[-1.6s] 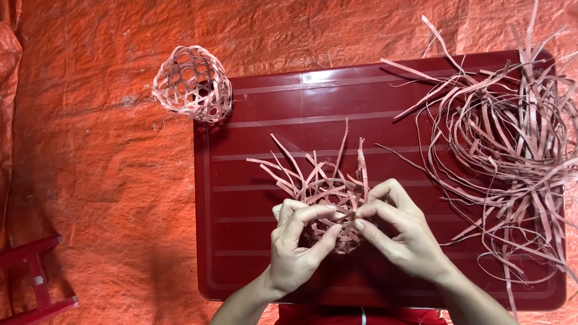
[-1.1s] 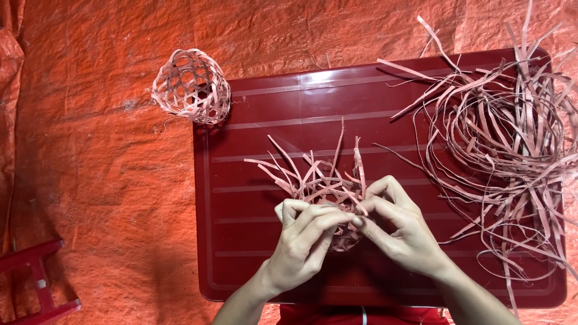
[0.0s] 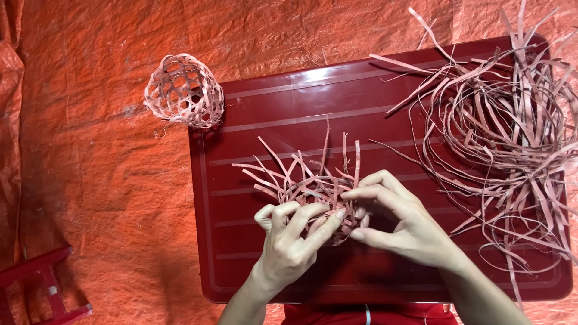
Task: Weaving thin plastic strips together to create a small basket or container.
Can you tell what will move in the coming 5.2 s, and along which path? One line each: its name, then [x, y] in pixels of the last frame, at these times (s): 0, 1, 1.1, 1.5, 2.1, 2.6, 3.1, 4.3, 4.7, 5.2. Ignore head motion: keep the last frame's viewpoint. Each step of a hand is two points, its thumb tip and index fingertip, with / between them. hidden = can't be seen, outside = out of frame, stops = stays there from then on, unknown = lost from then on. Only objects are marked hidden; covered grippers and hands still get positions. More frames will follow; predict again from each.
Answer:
unfinished pink woven basket with loose strip ends: [318, 204] [316, 208] [315, 207] [316, 206] [316, 206] [313, 204] [315, 204] [311, 193] stops
left hand: [322, 216]/[343, 212] [326, 225]/[335, 224] [324, 222]/[331, 221] [326, 221]/[331, 218] [326, 219]/[328, 215] [324, 216]/[328, 214] [326, 215]/[329, 211] [311, 208]/[311, 205] [315, 209]/[317, 208] [328, 215]/[327, 209]
right hand: [351, 234]/[343, 197] [351, 241]/[348, 236] [354, 243]/[357, 229] [355, 243]/[353, 240] [347, 225]/[348, 221] [349, 219]/[348, 216] [348, 218]/[348, 216] [342, 213]/[344, 214] [351, 223]/[355, 226] [348, 211]/[349, 199]

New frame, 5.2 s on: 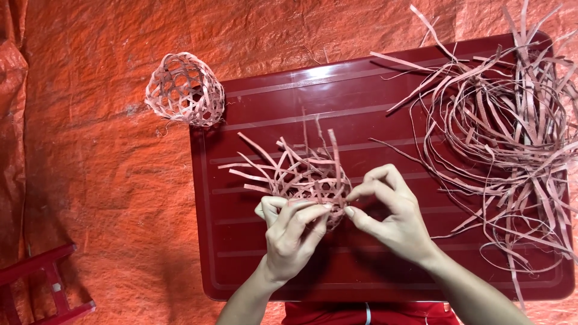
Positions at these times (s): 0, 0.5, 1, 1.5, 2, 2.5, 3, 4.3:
unfinished pink woven basket with loose strip ends: [312, 190] [317, 192] [315, 193] [313, 193] [313, 192] [310, 191] [309, 192] [321, 199]
left hand: [327, 213]/[327, 208] [334, 217]/[333, 210] [334, 219]/[337, 211] [333, 218]/[336, 210] [329, 213]/[334, 208] [324, 209]/[324, 205] [321, 213]/[317, 202] [314, 219]/[312, 202]
right hand: [348, 209]/[349, 197] [341, 219]/[344, 209] [340, 220]/[345, 217] [339, 226]/[345, 220] [343, 212]/[344, 207] [338, 230]/[343, 229] [341, 216]/[351, 206] [348, 220]/[350, 214]

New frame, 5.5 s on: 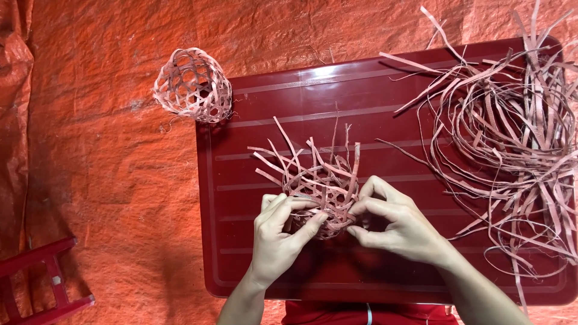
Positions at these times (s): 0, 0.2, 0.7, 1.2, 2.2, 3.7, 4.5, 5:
unfinished pink woven basket with loose strip ends: [322, 200] [320, 200] [321, 200] [322, 192] [341, 203] [354, 218] [351, 212] [352, 209]
left hand: [324, 215]/[315, 208] [323, 216]/[316, 209] [325, 227]/[319, 212] [330, 223]/[331, 213] [336, 224]/[336, 221] [357, 246]/[354, 236] [352, 241]/[353, 227] [354, 242]/[353, 225]
right hand: [350, 230]/[348, 221] [347, 234]/[348, 218] [355, 229]/[351, 221] [356, 224]/[352, 218] [378, 232]/[382, 225] [378, 233]/[374, 236] [389, 225]/[359, 223] [382, 224]/[362, 220]

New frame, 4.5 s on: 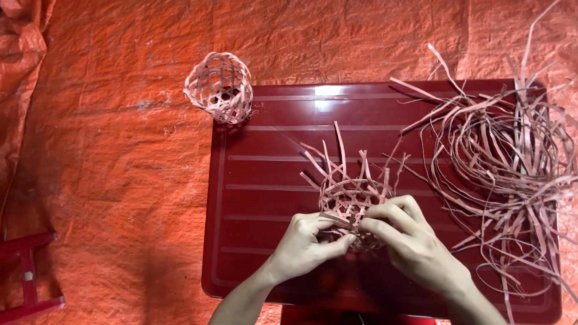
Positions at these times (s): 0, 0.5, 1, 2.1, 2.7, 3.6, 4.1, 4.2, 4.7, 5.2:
unfinished pink woven basket with loose strip ends: [354, 211] [355, 209] [348, 202] [358, 218] [348, 211] [347, 189] [338, 195] [338, 195] [357, 196] [346, 201]
left hand: [353, 237]/[355, 225] [355, 239]/[355, 224] [349, 231]/[352, 218] [356, 244]/[352, 233] [333, 235]/[333, 220] [357, 259]/[315, 207] [354, 222]/[349, 213] [356, 223]/[347, 212] [348, 283]/[296, 214] [350, 241]/[314, 218]
right hand: [388, 227]/[361, 223] [381, 226]/[364, 220] [370, 227]/[360, 209] [385, 235]/[367, 236] [391, 207]/[388, 173] [366, 229]/[382, 177] [365, 234]/[372, 186] [363, 234]/[371, 185] [390, 231]/[400, 177] [375, 229]/[382, 180]

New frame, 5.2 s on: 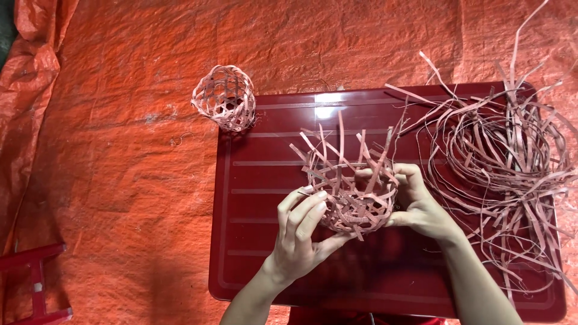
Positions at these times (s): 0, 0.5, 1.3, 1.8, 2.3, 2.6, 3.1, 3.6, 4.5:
unfinished pink woven basket with loose strip ends: [352, 194] [342, 192] [354, 207] [357, 202] [357, 197] [354, 196] [350, 190] [343, 194] [338, 195]
left hand: [357, 232]/[322, 209] [357, 223]/[337, 203] [370, 239]/[363, 210] [371, 234]/[374, 215] [368, 226]/[364, 199] [366, 222]/[365, 195] [367, 221]/[359, 191] [360, 228]/[361, 204] [347, 221]/[348, 213]
right hand: [381, 222]/[386, 175] [390, 205]/[393, 155] [377, 216]/[373, 202] [377, 208]/[377, 181] [379, 218]/[372, 204] [379, 219]/[370, 205] [375, 212]/[370, 196] [366, 219]/[360, 215] [360, 228]/[355, 221]

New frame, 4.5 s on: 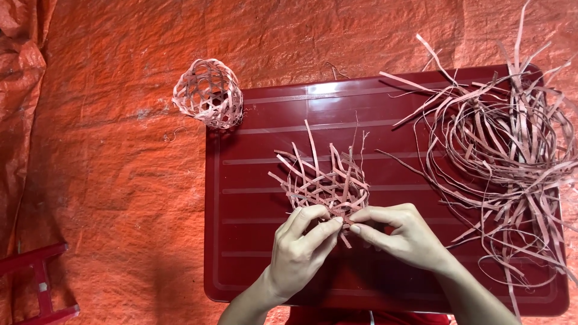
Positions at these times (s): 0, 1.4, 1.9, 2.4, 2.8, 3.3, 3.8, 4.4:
left hand: [337, 226]/[338, 219] [327, 223]/[309, 207] [339, 223]/[328, 213] [337, 222]/[328, 219] [331, 230]/[324, 199] [343, 242]/[331, 201] [345, 228]/[334, 205] [345, 235]/[336, 198]
right hand: [352, 232]/[347, 224] [362, 221]/[364, 223] [351, 227]/[352, 223] [351, 230]/[352, 223] [368, 213]/[369, 215] [372, 214]/[372, 212] [363, 222]/[366, 204] [368, 219]/[365, 203]

